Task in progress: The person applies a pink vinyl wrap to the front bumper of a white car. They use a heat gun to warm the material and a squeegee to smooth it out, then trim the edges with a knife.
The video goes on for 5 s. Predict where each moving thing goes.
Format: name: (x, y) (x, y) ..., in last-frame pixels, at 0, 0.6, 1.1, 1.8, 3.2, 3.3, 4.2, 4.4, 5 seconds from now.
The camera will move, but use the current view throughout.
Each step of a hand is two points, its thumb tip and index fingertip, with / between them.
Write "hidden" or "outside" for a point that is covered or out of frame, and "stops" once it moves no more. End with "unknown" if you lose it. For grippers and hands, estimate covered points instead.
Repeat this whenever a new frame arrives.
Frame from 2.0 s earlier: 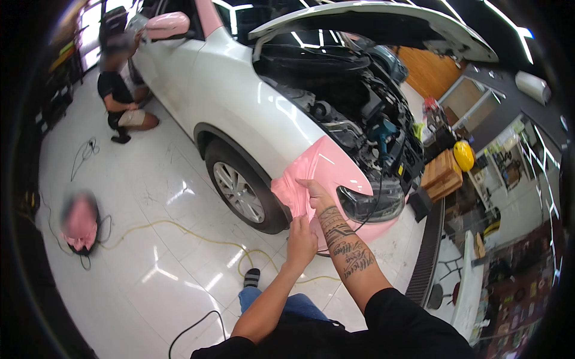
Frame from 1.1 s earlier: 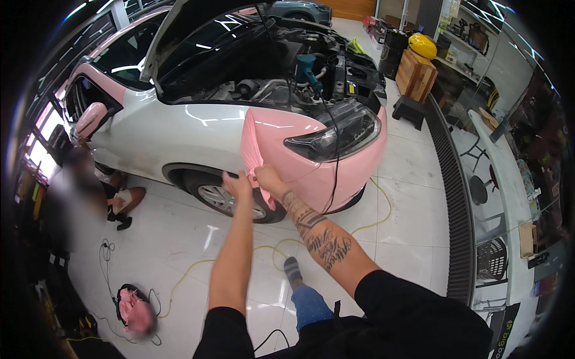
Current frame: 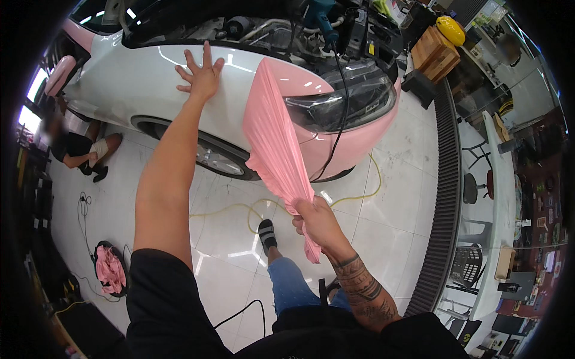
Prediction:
pink vinyl wrap sheet: (279, 153) (280, 172) (274, 169) (291, 147) (298, 150) (298, 151) (287, 151) (280, 150) (287, 147)
left hand: (224, 59)/(209, 44) (209, 58)/(197, 41) (277, 80)/(259, 77) (287, 110)/(278, 115) (301, 105)/(295, 103) (302, 104)/(296, 100) (296, 105)/(308, 94) (295, 110)/(304, 104) (282, 101)/(285, 110)
right hand: (295, 203)/(291, 209) (305, 235)/(299, 241) (304, 236)/(297, 236) (285, 70)/(297, 83) (317, 98)/(310, 82) (316, 98)/(307, 86) (313, 112)/(310, 101) (306, 123)/(304, 113) (326, 98)/(327, 89)

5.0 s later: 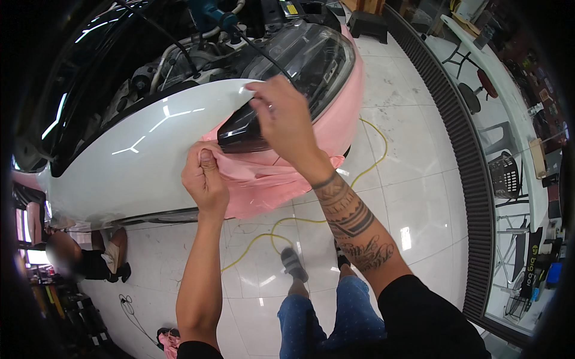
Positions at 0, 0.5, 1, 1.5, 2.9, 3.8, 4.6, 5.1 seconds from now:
left hand: (204, 148)/(218, 154) (203, 129)/(209, 116) (161, 79)/(166, 67) (176, 95)/(173, 79) (183, 94)/(180, 78) (173, 100)/(171, 85) stops
right hand: (258, 104)/(252, 92) (277, 86)/(276, 78) (268, 92)/(264, 96) (278, 91)/(276, 97) (281, 94)/(280, 92) (277, 85)/(274, 79) (268, 93)/(268, 90) (271, 98)/(275, 91)

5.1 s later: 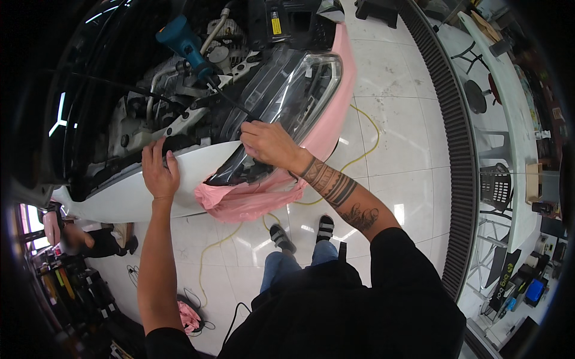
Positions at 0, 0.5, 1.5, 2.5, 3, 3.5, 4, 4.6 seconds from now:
pink vinyl wrap sheet: (239, 201) (239, 201) (239, 201) (232, 201) (241, 202) (227, 207) (236, 201) (237, 206)
left hand: (168, 153)/(163, 137) (168, 152)/(163, 137) (168, 151)/(163, 136) (203, 171)/(202, 163) (217, 175)/(216, 171) (204, 181)/(202, 178) (203, 199)/(199, 204) (223, 223)/(227, 232)
right hand: (247, 147)/(250, 142) (246, 141)/(245, 138) (248, 135)/(249, 131) (232, 165)/(234, 159) (230, 166)/(232, 165) (216, 201)/(219, 198) (212, 240)/(207, 233) (192, 190)/(205, 187)

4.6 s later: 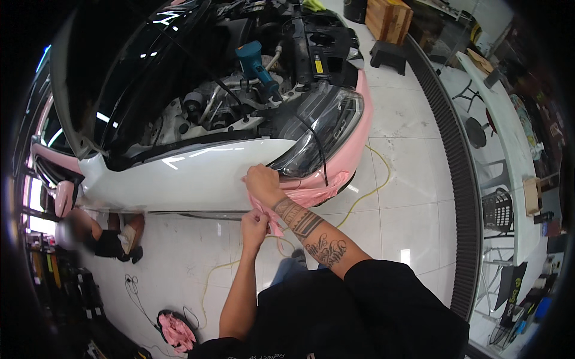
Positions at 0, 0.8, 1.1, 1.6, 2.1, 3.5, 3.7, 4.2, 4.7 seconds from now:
pink vinyl wrap sheet: (274, 206) (290, 211) (288, 202) (290, 196) (302, 203) (286, 213) (287, 211) (294, 204) (282, 215)
left hand: (266, 212)/(267, 222) (250, 186)/(249, 178) (253, 187)/(252, 179) (254, 189)/(251, 185) (255, 193)/(253, 194) (252, 202)/(257, 209) (250, 205)/(261, 209) (271, 209)/(275, 201) (249, 220)/(243, 226)
right hand: (244, 178)/(254, 179) (254, 176)/(250, 185) (256, 179)/(253, 186) (254, 183)/(257, 187) (246, 180)/(258, 188) (262, 195)/(271, 193) (265, 194)/(278, 192) (273, 199)/(279, 190) (279, 204)/(285, 206)

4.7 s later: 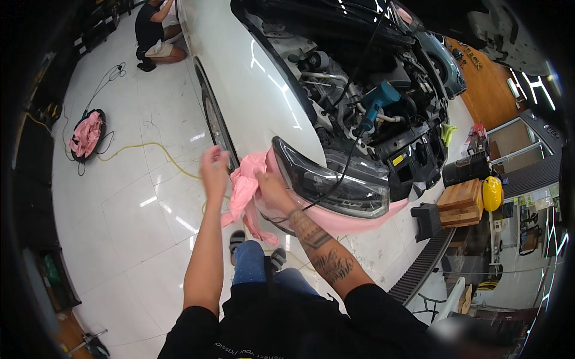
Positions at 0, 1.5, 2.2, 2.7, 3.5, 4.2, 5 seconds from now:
left hand: (228, 155)/(219, 151) (267, 162)/(269, 153) (264, 166)/(265, 163) (269, 167)/(268, 157) (265, 177)/(268, 172) (260, 192)/(264, 187) (256, 169)/(243, 149)
right hand: (256, 177)/(255, 184) (321, 130)/(325, 126) (318, 128)/(322, 122) (273, 164)/(263, 152) (279, 205)/(280, 200) (268, 174)/(265, 187) (257, 198)/(258, 205)

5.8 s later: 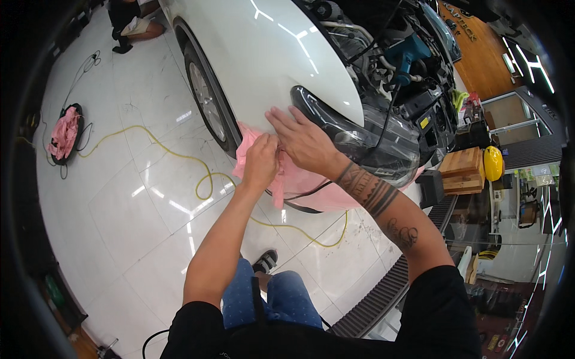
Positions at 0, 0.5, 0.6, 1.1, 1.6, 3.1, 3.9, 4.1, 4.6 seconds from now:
pink vinyl wrap sheet: (252, 157) (250, 155) (248, 154) (244, 155) (251, 159) (255, 167) (278, 183) (275, 180) (281, 179)
left hand: (275, 150)/(277, 145) (270, 159)/(275, 154) (271, 160)/(274, 154) (282, 168)/(289, 141) (272, 165)/(283, 153) (284, 159)/(281, 153) (282, 152)/(279, 144) (273, 149)/(270, 143) (282, 151)/(273, 153)
right hand: (283, 147)/(277, 126) (293, 152)/(297, 152) (293, 153)/(298, 153) (288, 168)/(285, 161) (286, 175)/(284, 165) (291, 227)/(293, 226) (368, 237)/(365, 239) (371, 244)/(366, 245) (306, 191)/(301, 188)

